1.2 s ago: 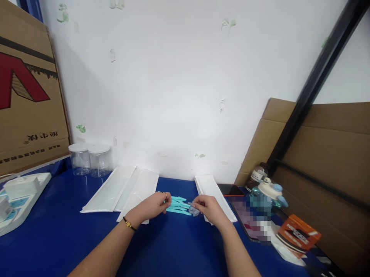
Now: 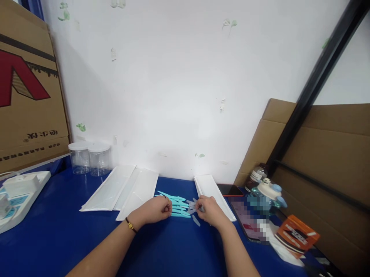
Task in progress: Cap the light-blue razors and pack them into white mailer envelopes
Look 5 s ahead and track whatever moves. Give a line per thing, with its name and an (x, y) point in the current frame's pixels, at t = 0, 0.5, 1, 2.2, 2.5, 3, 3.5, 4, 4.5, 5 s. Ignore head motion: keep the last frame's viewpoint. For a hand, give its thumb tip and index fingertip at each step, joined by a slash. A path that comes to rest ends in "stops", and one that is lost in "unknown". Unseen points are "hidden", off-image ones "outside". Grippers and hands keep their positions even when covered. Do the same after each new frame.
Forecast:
light-blue razor: (178, 215) (178, 212) (178, 221) (175, 232) stops
light-blue razor: hidden hidden hidden (176, 206) (177, 207) (176, 225) stops
left hand: (167, 214)/(169, 216) (168, 211)/(168, 213) (171, 222)/(171, 224) (166, 207)/(166, 207) (168, 206)/(167, 208) (169, 225)/(168, 223) (166, 205)/(168, 202) (167, 205)/(169, 202) (169, 205)/(173, 202) (170, 205)/(170, 205)
right hand: (200, 210)/(196, 211) (195, 213)/(191, 214) (190, 219)/(187, 220) (195, 205)/(198, 206) (194, 205)/(198, 206) (194, 210)/(193, 213) (195, 215)/(192, 213) (194, 211)/(193, 211) stops

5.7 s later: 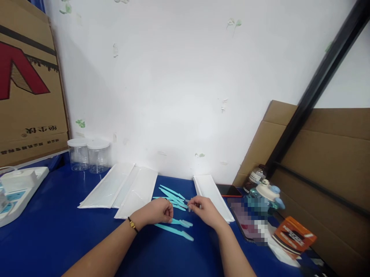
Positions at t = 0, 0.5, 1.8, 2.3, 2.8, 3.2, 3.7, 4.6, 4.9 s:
light-blue razor: hidden (176, 208) (175, 217) (175, 217) (175, 217) (175, 217) hidden hidden hidden
light-blue razor: hidden hidden hidden (176, 207) (176, 207) (177, 207) (176, 219) hidden hidden
left hand: (171, 221)/(170, 221) (167, 206)/(168, 206) (172, 203)/(174, 200) (172, 199)/(170, 202) (170, 197)/(168, 200) (171, 199)/(169, 203) (171, 205)/(173, 203) (168, 206)/(168, 208) (167, 207)/(166, 209)
right hand: (191, 207)/(188, 209) (192, 209)/(189, 210) (200, 206)/(193, 204) (194, 209)/(192, 209) (194, 205)/(192, 207) (190, 207)/(187, 210) (204, 207)/(195, 207) (189, 213)/(187, 215) (193, 211)/(191, 212)

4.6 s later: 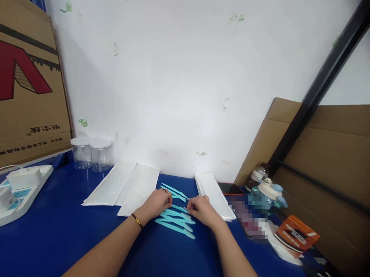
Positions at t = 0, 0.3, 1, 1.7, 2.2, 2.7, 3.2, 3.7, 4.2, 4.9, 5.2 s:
light-blue razor: hidden hidden (176, 196) (177, 200) (178, 192) (179, 195) (179, 211) (177, 210) (177, 210) hidden hidden
light-blue razor: hidden hidden hidden hidden (178, 199) (178, 199) (178, 199) (176, 201) (178, 200) (178, 204) (176, 207)
clear razor cap: hidden hidden hidden (190, 204) (194, 190) (188, 195) (187, 213) hidden hidden hidden hidden
clear razor cap: hidden hidden hidden hidden (195, 199) (195, 199) (195, 199) (191, 201) (187, 201) (183, 205) (185, 208)
left hand: (170, 204)/(170, 205) (169, 204)/(168, 207) (172, 205)/(171, 205) (171, 196)/(171, 198) (174, 194)/(172, 200) (174, 195)/(173, 202) (176, 204)/(174, 206) (168, 199)/(168, 200) (171, 198)/(170, 199) stops
right hand: (190, 211)/(189, 212) (195, 208)/(193, 209) (195, 200)/(192, 201) (194, 203)/(192, 205) (198, 191)/(195, 190) (193, 196)/(189, 197) (200, 197)/(196, 198) (194, 200)/(192, 202) (191, 200)/(189, 203) (189, 201)/(186, 206) (205, 197)/(200, 198)

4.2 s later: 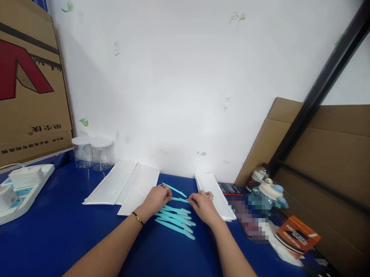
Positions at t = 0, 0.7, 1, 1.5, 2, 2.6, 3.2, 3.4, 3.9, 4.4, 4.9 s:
light-blue razor: (179, 199) (178, 204) (176, 206) (176, 206) (176, 206) (176, 206) (176, 206) (176, 206) (176, 206) hidden hidden
light-blue razor: (175, 189) (175, 189) (175, 189) (179, 193) (173, 192) (177, 197) (176, 197) (175, 197) (176, 197) (176, 198) (176, 206)
clear razor cap: (187, 201) (184, 204) (185, 208) hidden hidden hidden hidden hidden hidden hidden hidden
clear razor cap: hidden hidden hidden hidden (195, 191) (190, 194) (193, 192) (199, 191) (190, 195) (185, 199) hidden
left hand: (171, 198)/(170, 199) (172, 200)/(172, 202) (172, 200)/(173, 198) (175, 191)/(174, 192) (167, 193)/(167, 195) (170, 197)/(170, 198) (169, 196)/(169, 196) (169, 196)/(169, 197) (169, 196)/(170, 197) (170, 198)/(170, 198) (180, 213)/(179, 198)
right hand: (192, 200)/(189, 203) (189, 201)/(186, 205) (205, 197)/(200, 198) (199, 204)/(196, 206) (197, 191)/(198, 192) (195, 192)/(191, 191) (195, 192)/(192, 188) (197, 191)/(195, 190) (195, 191)/(192, 189) (188, 198)/(186, 198) (187, 204)/(183, 205)

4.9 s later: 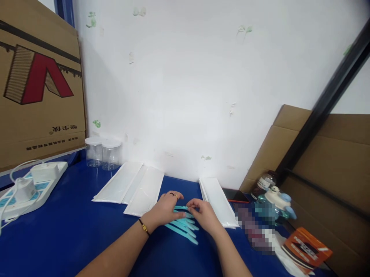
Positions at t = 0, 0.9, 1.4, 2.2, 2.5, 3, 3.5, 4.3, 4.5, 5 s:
bunch of light-blue razors: (182, 223) (189, 213) (188, 211) (210, 203) (198, 206) (224, 197) (227, 173) (187, 179) (186, 180) (181, 176)
white mailer envelope: (145, 190) (145, 190) (145, 190) (145, 190) (145, 189) (168, 202) (176, 222) (168, 231) stops
left hand: (184, 216)/(183, 201) (180, 217)/(184, 212) (197, 209)/(198, 205) (170, 198)/(159, 175) (155, 193)/(151, 172) (168, 190)/(179, 187) (168, 221)/(192, 203) (176, 204)/(182, 196) (174, 202)/(181, 196) (176, 209)/(181, 198)
right hand: (191, 207)/(187, 208) (205, 191)/(201, 191) (186, 192)/(179, 193) (206, 190)/(203, 188) (190, 197)/(187, 198) (223, 181)/(217, 186) (228, 157)/(223, 162) (174, 174)/(170, 171) (173, 177)/(174, 186) (176, 173)/(180, 164)

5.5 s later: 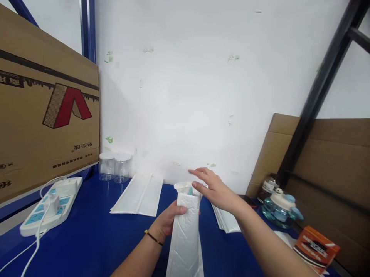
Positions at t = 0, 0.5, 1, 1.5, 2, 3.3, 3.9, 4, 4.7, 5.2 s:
white mailer envelope: (186, 234) (198, 213) (193, 233) (203, 216) (215, 228) (231, 200) stops
white mailer envelope: (151, 195) (151, 195) (151, 195) (151, 195) (151, 195) (151, 190) (189, 217) (191, 204) (173, 189) (170, 194)
left hand: (186, 209)/(196, 203) (194, 206)/(198, 202) (203, 221)/(209, 224) (203, 188)/(201, 187) (202, 177)/(198, 180) (155, 197)/(158, 194) (182, 199)/(182, 204) (167, 183)/(179, 193) (174, 181)/(170, 173) (169, 183)/(165, 176)
right hand: (195, 183)/(190, 174) (211, 170)/(207, 173) (209, 183)/(205, 199) (200, 182)/(201, 193) (220, 201)/(215, 189) (203, 209)/(199, 204) (213, 198)/(210, 200) (217, 195)/(212, 198) (196, 203)/(192, 202) (190, 214)/(189, 219)

